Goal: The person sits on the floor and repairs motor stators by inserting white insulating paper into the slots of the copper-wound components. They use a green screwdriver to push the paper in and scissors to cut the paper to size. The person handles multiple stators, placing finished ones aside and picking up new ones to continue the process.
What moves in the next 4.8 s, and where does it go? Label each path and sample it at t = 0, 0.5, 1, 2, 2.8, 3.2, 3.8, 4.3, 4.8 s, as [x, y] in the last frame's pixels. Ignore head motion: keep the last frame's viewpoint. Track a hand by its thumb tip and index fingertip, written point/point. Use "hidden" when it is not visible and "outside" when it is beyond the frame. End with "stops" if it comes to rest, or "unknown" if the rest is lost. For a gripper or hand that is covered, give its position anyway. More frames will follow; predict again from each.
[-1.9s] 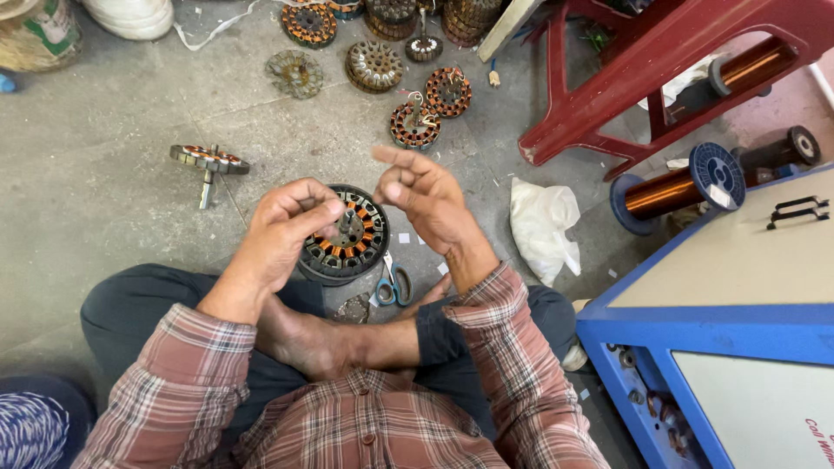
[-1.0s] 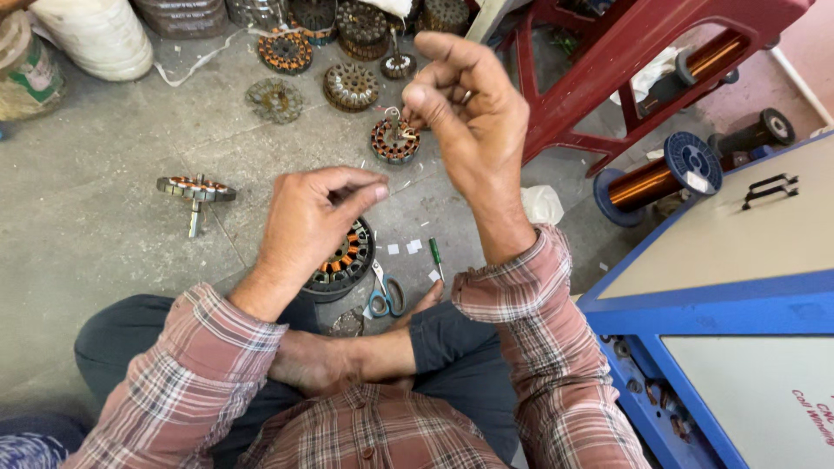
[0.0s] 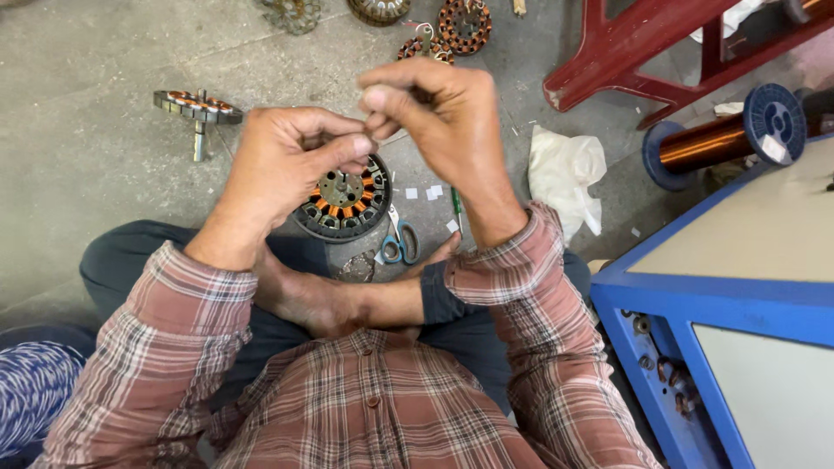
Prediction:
blue-handled scissors: [397, 236] [400, 235] [404, 231] [489, 179] [422, 206] stops
left hand: [363, 142]/[370, 130] [382, 145]/[385, 141] [378, 135]/[383, 131] [387, 118]/[393, 115] [375, 123]/[379, 120] [365, 132]/[372, 133] [340, 142]/[351, 142] [339, 149]/[347, 147] [371, 147]/[376, 143]
right hand: [373, 92]/[363, 75] [399, 246]/[410, 232] [406, 241]/[414, 216] [500, 217]/[474, 150] [412, 180]/[415, 136] [398, 115]/[376, 96] [388, 105]/[383, 98] [358, 60]/[361, 39] [356, 199]/[356, 188]

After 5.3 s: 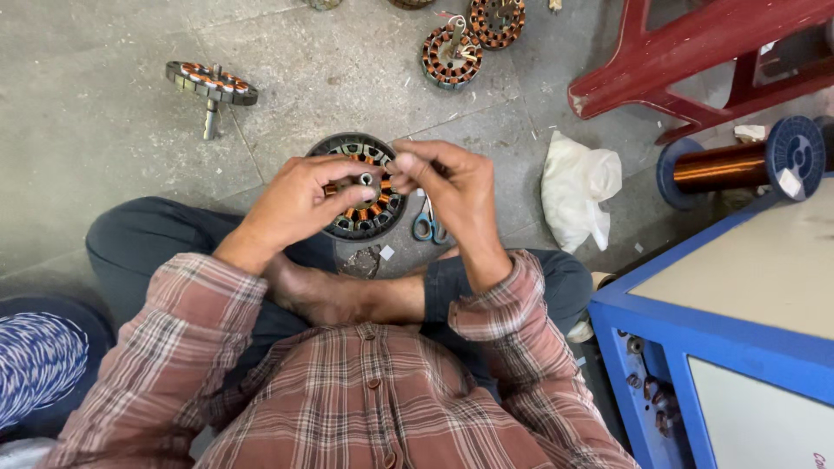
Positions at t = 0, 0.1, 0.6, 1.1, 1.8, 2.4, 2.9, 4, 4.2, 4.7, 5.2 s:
copper-wound motor stator with shaft: [361, 190] [363, 193] [358, 211] [357, 201] [357, 180] [359, 178] [361, 176] stops
left hand: [372, 196]/[378, 168] [375, 188]/[378, 168] [370, 167]/[371, 166] [370, 146]/[357, 144] [360, 186]/[362, 114] [357, 181]/[363, 127] [363, 238]/[355, 224] [338, 225]/[347, 211] [347, 216]/[363, 199] [347, 206]/[366, 188] [349, 202]/[371, 182]
right hand: [405, 161]/[399, 145] [410, 145]/[405, 127] [397, 199]/[385, 187] [392, 189]/[379, 178] [390, 172]/[391, 168] [381, 236]/[382, 229] [417, 291]/[419, 282] [419, 242]/[410, 234] [419, 244]/[416, 237] [416, 253]/[413, 242] [405, 225]/[414, 202]

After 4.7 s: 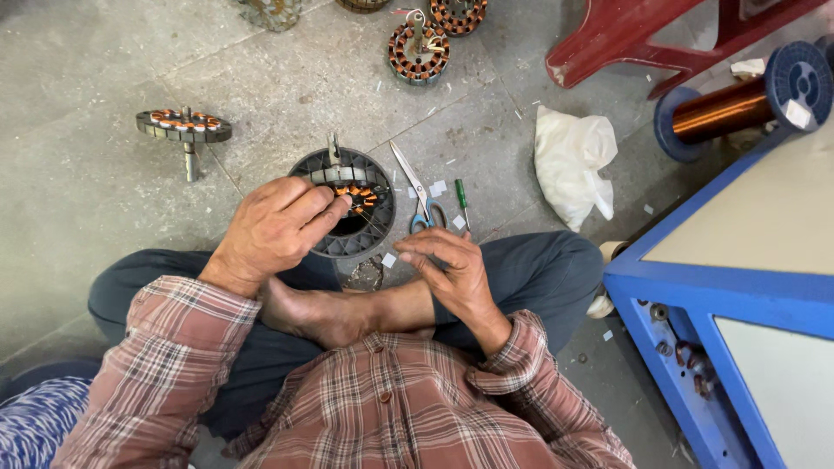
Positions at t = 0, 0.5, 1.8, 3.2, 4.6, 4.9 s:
left hand: [327, 224]/[343, 202] [330, 218]/[348, 196] [330, 211]/[337, 200] [337, 208]/[342, 193] stops
right hand: [406, 258]/[401, 248] [388, 234]/[393, 209] [372, 202]/[372, 202] [357, 206]/[364, 199] stops

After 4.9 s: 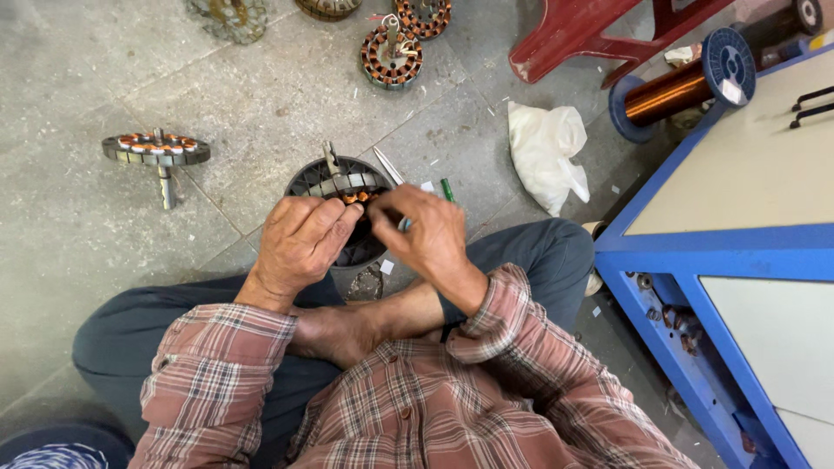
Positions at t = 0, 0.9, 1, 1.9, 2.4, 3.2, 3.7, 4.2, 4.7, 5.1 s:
right hand: [373, 216]/[377, 210] [373, 220]/[377, 212] [375, 216]/[379, 208] [375, 215]/[379, 210] [375, 223]/[378, 218] [370, 220]/[373, 208] [373, 212]/[376, 204] [367, 218]/[371, 210] [367, 215]/[373, 208] [380, 181]/[385, 172]

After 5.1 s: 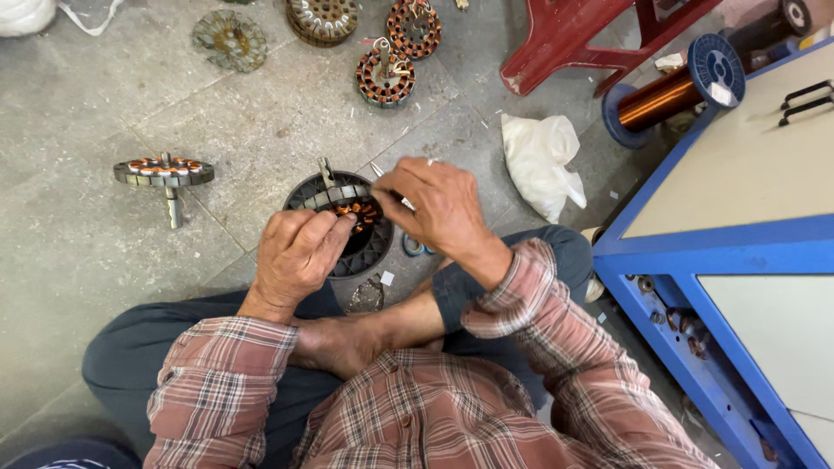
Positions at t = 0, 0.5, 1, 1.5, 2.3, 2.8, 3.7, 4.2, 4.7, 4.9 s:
left hand: [347, 225]/[345, 221] [348, 225]/[348, 218] [343, 203]/[344, 179] [347, 198]/[346, 180] [328, 192]/[327, 184] [322, 194]/[313, 163] [371, 258]/[374, 246] [388, 288]/[387, 276] [333, 272]/[344, 249] [332, 254]/[346, 229]
right hand: [376, 195]/[381, 185] [348, 170]/[354, 163] [338, 147]/[344, 141] [373, 193]/[355, 187] [362, 185]/[351, 178] [386, 200]/[385, 192] [443, 303]/[444, 298] [417, 268]/[387, 264] [415, 259]/[404, 253] [421, 259]/[408, 252]

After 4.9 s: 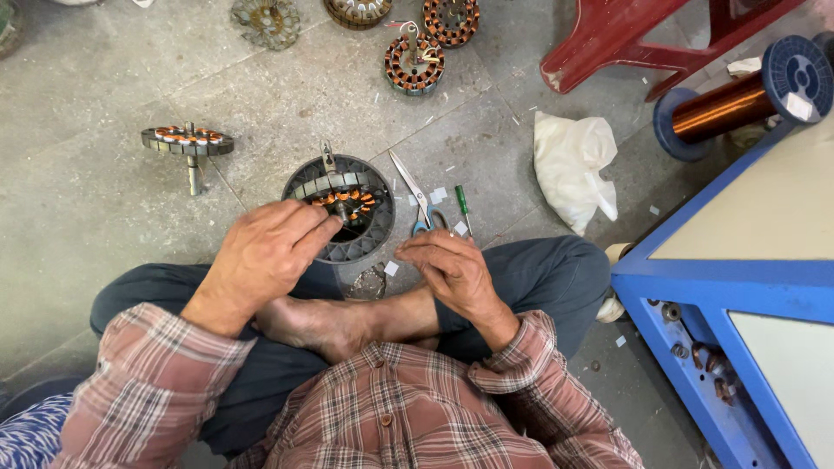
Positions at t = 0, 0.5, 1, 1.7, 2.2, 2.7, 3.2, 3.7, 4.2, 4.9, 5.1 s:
copper-wound motor stator with shaft: [336, 193] [329, 187] [324, 184] stops
left hand: [317, 245]/[335, 221] [324, 219]/[339, 200] [326, 216]/[337, 197] [317, 213]/[326, 201] [316, 216]/[332, 198] [327, 215]/[339, 197] [333, 213]/[339, 199] stops
right hand: [417, 260]/[401, 251] [401, 269]/[393, 256] [345, 220]/[356, 199] [356, 207]/[361, 199] [356, 207]/[360, 199] [355, 206]/[361, 199] [355, 212]/[360, 204] [356, 208]/[363, 204] [353, 215]/[358, 210] stops

